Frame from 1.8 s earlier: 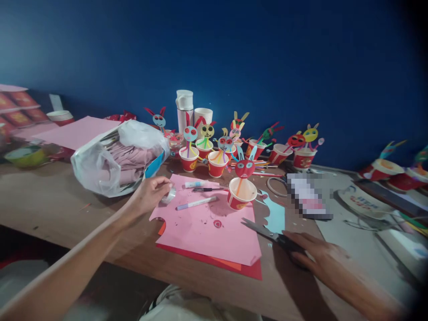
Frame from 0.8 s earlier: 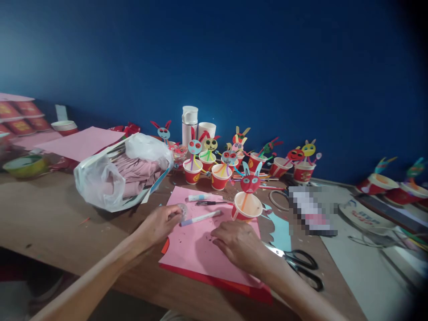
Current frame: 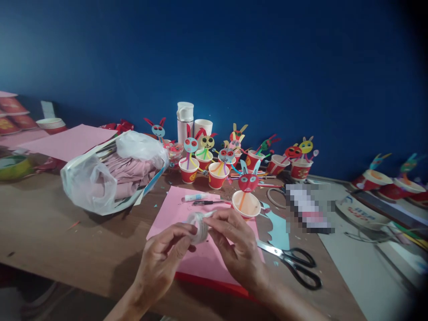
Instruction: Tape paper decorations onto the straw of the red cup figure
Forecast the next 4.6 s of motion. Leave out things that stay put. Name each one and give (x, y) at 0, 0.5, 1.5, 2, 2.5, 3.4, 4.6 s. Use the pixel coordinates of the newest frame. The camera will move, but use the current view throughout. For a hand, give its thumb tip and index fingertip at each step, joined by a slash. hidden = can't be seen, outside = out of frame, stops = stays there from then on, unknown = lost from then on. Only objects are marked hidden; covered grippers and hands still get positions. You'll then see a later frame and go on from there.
clear tape roll: (197, 227) (202, 232) (206, 231) (204, 229) (206, 224) (207, 223) (209, 226)
left hand: (187, 238)/(194, 241) (191, 242)/(198, 245) (194, 248)/(206, 250) (193, 244)/(203, 248) (190, 241)/(194, 246) (204, 243)/(215, 243) (205, 246)/(215, 247)
right hand: (214, 232)/(203, 221) (215, 234)/(208, 234) (213, 238)/(215, 235) (212, 246)/(212, 237) (211, 239)/(210, 231) (218, 237)/(218, 226) (218, 242)/(221, 230)

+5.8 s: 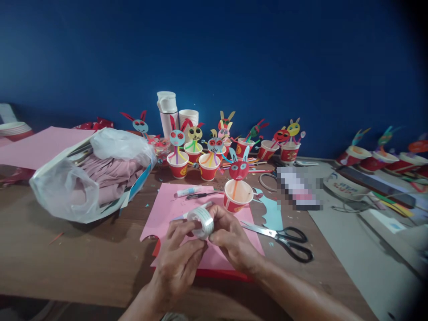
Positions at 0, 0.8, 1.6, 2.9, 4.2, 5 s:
right hand: (211, 243)/(213, 226) (209, 240)/(213, 227) (209, 239)/(210, 227) (213, 240)/(209, 228) (209, 241)/(208, 229) (204, 223)/(200, 222)

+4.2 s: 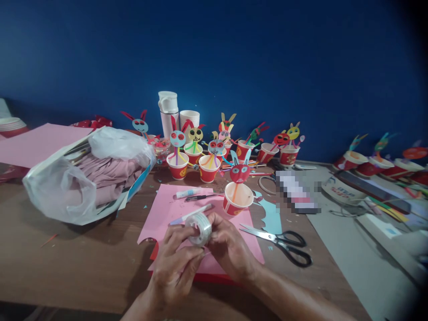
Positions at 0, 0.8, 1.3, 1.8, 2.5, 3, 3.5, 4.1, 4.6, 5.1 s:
clear tape roll: (199, 229) (192, 226) (198, 231) (202, 233) (203, 236) (203, 233) stops
left hand: (195, 250)/(203, 256) (191, 247)/(198, 253) (195, 254)/(204, 258) (197, 256)/(203, 263) (197, 256)/(204, 265) (197, 254)/(204, 260) (198, 255)/(204, 261) (204, 257)/(212, 263) (205, 252)/(214, 254) (205, 256)/(215, 255)
right hand: (210, 245)/(209, 233) (205, 227)/(201, 225) (211, 243)/(208, 238) (215, 256)/(212, 240) (212, 254)/(210, 243) (213, 254)/(210, 239) (213, 253)/(210, 240) (215, 246)/(212, 243) stops

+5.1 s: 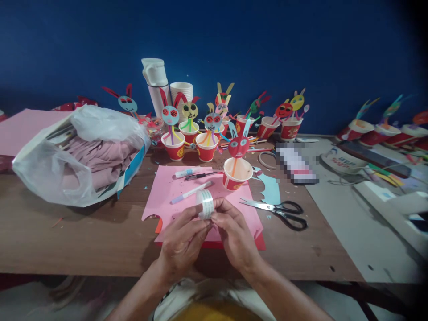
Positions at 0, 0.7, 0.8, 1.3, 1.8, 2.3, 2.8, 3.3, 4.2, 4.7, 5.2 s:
clear tape roll: (205, 204) (203, 205) (203, 204) (205, 201) (172, 221) (162, 214) (154, 208) stops
small red paper decoration: hidden hidden hidden hidden (214, 209) (214, 209) (214, 209) (217, 210) (218, 210) (221, 199) (222, 192)
strip of clear tape: hidden hidden hidden (191, 201) (148, 196) (177, 195) (210, 200) (248, 172) (243, 198) (234, 204) (227, 188)
left hand: (205, 226)/(215, 225) (203, 224)/(213, 224) (204, 225)/(213, 226) (180, 206)/(187, 217) (144, 193)/(147, 194) (166, 198)/(171, 203) (212, 205)/(211, 206) (214, 205)/(217, 212) (215, 208)/(215, 210) (222, 199)/(220, 201) (221, 190)/(225, 190)
right hand: (213, 217)/(212, 213) (210, 218)/(209, 213) (210, 213)/(210, 212) (216, 198)/(216, 210) (172, 230)/(176, 232) (189, 188)/(180, 188) (214, 198)/(211, 204) (251, 173)/(249, 173) (248, 197)/(247, 200) (239, 197)/(236, 202) (234, 184)/(236, 179)

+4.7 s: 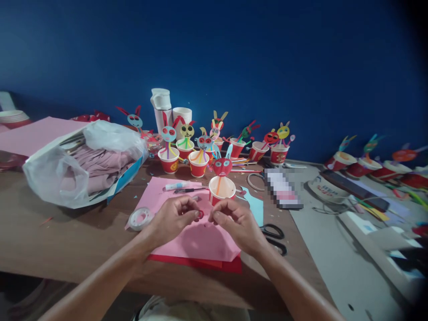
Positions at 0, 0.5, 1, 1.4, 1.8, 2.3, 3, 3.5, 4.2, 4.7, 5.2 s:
small red paper decoration: (200, 214) (200, 207) (195, 190) (194, 183) (198, 191) stops
strip of clear tape: (210, 219) (206, 203) (211, 194) hidden hidden hidden hidden hidden hidden hidden hidden
left hand: (201, 214)/(200, 215) (199, 205)/(203, 205) (188, 187)/(195, 188) (189, 190)/(195, 181) (193, 188)/(195, 189) (194, 184)/(198, 187) (196, 180)/(198, 184) (195, 178)/(199, 185) (197, 186)/(198, 187) (197, 184)/(198, 187) (197, 180)/(201, 185)
right hand: (215, 214)/(213, 217) (211, 200)/(215, 196) (215, 196)/(220, 181) (193, 174)/(185, 167) (191, 174)/(182, 171) (195, 180)/(189, 173) (194, 181)/(189, 172) (194, 181)/(189, 171) (189, 163)/(188, 165) (193, 176)/(194, 178) (193, 175)/(195, 175)

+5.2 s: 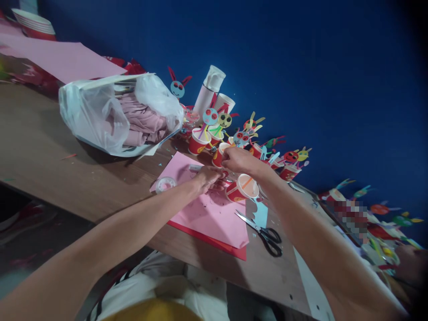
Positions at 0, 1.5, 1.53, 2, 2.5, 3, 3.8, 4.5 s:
left hand: (228, 169)/(230, 174) (224, 177)/(229, 174) (224, 177)/(229, 174) (227, 173)/(229, 174) (226, 172)/(228, 174) (224, 175)/(229, 173) (225, 174)/(227, 175) (227, 170)/(228, 174)
right hand: (225, 163)/(224, 163) (227, 169)/(228, 169) (228, 169)/(228, 170) (226, 171)/(229, 169) (224, 171)/(229, 169) (227, 169)/(231, 169) (232, 171)/(228, 173) (229, 173)/(231, 177)

